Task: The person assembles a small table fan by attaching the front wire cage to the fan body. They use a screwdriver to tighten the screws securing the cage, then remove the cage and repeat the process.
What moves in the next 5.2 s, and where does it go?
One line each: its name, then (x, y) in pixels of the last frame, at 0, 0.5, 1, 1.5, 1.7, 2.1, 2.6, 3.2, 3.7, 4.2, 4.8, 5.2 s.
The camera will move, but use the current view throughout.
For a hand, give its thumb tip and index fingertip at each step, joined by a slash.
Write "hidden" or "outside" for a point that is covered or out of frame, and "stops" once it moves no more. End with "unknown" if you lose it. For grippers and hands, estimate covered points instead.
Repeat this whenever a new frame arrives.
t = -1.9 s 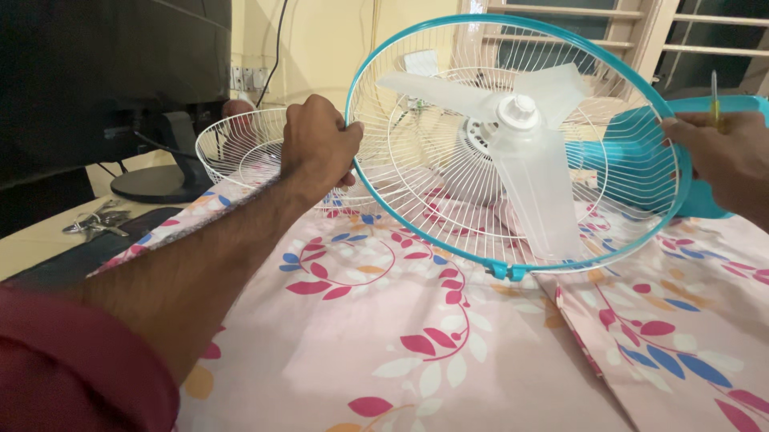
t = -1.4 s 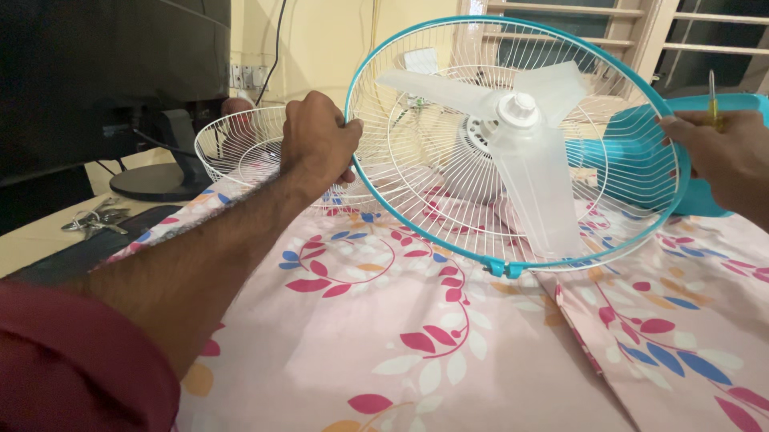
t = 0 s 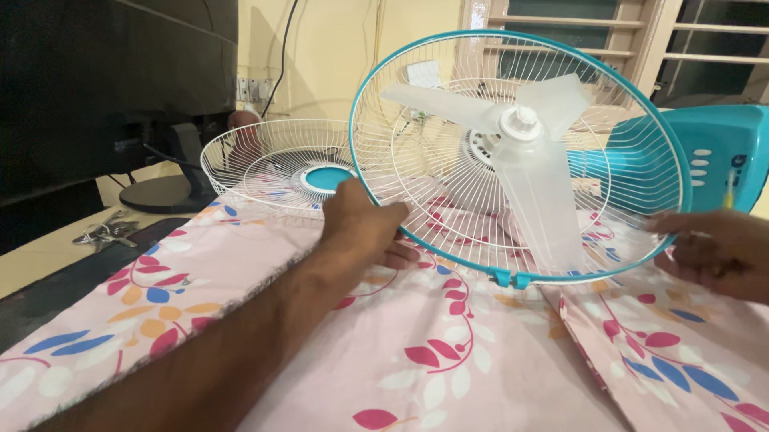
yellow-handled screwdriver: (728, 200) (692, 227) (677, 235) (658, 236) (660, 237) (669, 243) (671, 241) (670, 242) (675, 238) (682, 237) (592, 244) (546, 304)
left hand: (405, 206)/(399, 215) (432, 227)/(421, 245) (445, 237)/(433, 245) (457, 248)/(407, 234) (457, 241)/(413, 237) (452, 240)/(427, 239) (443, 236)/(394, 237) (471, 287)/(484, 276) (461, 288)/(490, 262) (486, 291)/(492, 266) (494, 297)/(502, 283) (481, 283)/(495, 275)
right hand: (648, 234)/(659, 232) (627, 254)/(641, 257) (608, 262)/(641, 246) (585, 270)/(599, 262) (586, 261)/(593, 267) (596, 260)/(598, 262) (606, 265)/(605, 273) (612, 268)/(599, 277) (611, 264)/(620, 271) (620, 253)/(615, 263) (607, 280)/(590, 270) (560, 318)/(564, 306)

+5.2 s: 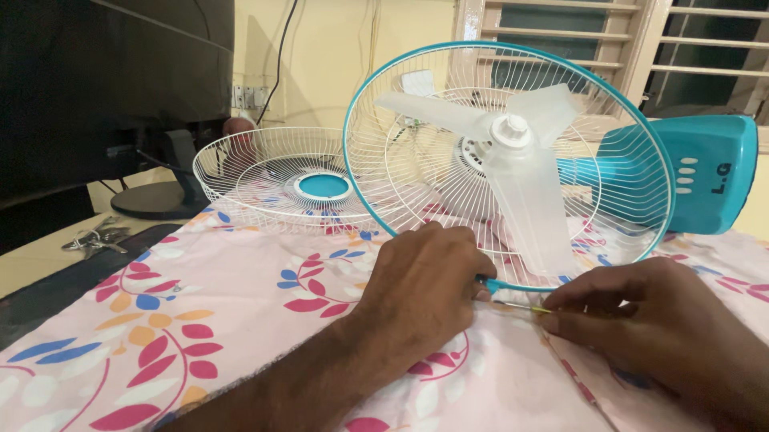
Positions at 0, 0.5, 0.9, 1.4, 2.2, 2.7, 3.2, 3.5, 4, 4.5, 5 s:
yellow-handled screwdriver: (541, 311) (542, 305) (541, 296) (544, 285) (554, 290) (549, 285) (566, 292) (554, 287) (551, 282) (565, 285) (569, 290)
left hand: (476, 290)/(490, 282) (477, 293)/(487, 284) (462, 285)/(489, 270) (472, 278)/(493, 263) (483, 279)/(497, 262) (479, 278)/(499, 260) (478, 278)/(499, 263) (476, 278)/(498, 261) (477, 276)/(497, 261) (474, 275)/(497, 262) (472, 280)/(495, 270)
right hand: (554, 325)/(558, 312) (552, 317)/(557, 310) (558, 313)/(561, 305) (569, 297)/(567, 280) (568, 307)/(570, 297) (566, 300)/(566, 293) (565, 309)/(582, 301) (569, 290)/(575, 308) (565, 293)/(577, 305) (568, 301)/(571, 302) (562, 306)/(587, 302)

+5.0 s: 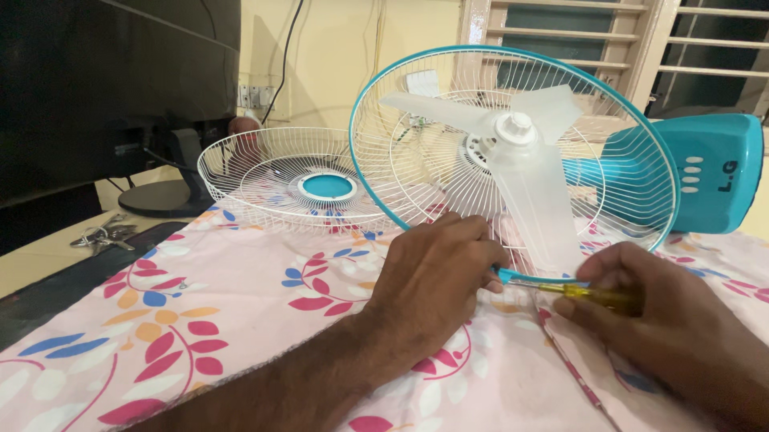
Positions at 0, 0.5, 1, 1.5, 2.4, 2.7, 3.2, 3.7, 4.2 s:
yellow-handled screwdriver: (573, 290) (562, 289) (701, 224) (714, 225) (683, 195) (558, 270) (558, 287) stops
left hand: (476, 279)/(499, 270) (481, 277)/(492, 267) (462, 289)/(482, 271) (466, 299)/(480, 281) (470, 290)/(485, 276) (464, 283)/(481, 261) (454, 277)/(475, 255) stops
right hand: (567, 306)/(591, 302) (572, 285)/(597, 319) (632, 286)/(623, 256) (647, 287)/(631, 258) (657, 224)/(656, 248) (582, 295)/(581, 281) (578, 304)/(579, 292) (576, 296)/(574, 293) (583, 293)/(579, 290)

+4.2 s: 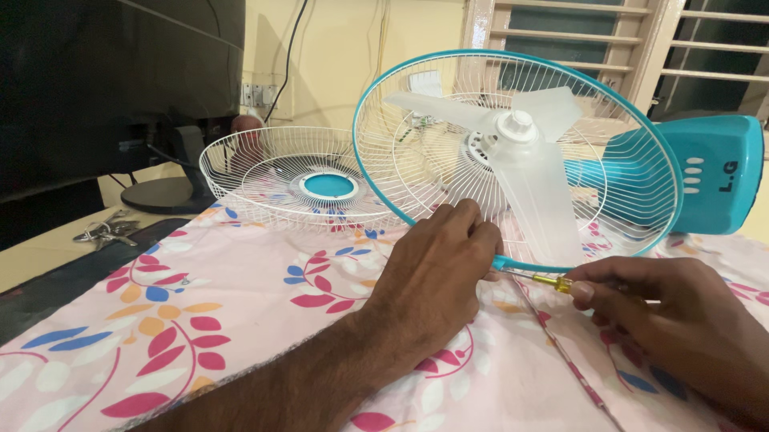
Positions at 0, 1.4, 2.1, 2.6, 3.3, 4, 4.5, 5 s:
left hand: (457, 278)/(478, 257) (462, 274)/(484, 257) (467, 272)/(488, 258) (471, 271)/(486, 257) (473, 268)/(489, 260) (476, 270)/(491, 258) (474, 279)/(486, 267) (476, 281)/(489, 265)
right hand: (587, 295)/(583, 292) (578, 297)/(586, 281) (587, 288)/(586, 281) (580, 282)/(585, 297) (582, 286)/(588, 303) (578, 292)/(597, 297) (561, 303)/(588, 328) (564, 311)/(587, 306)

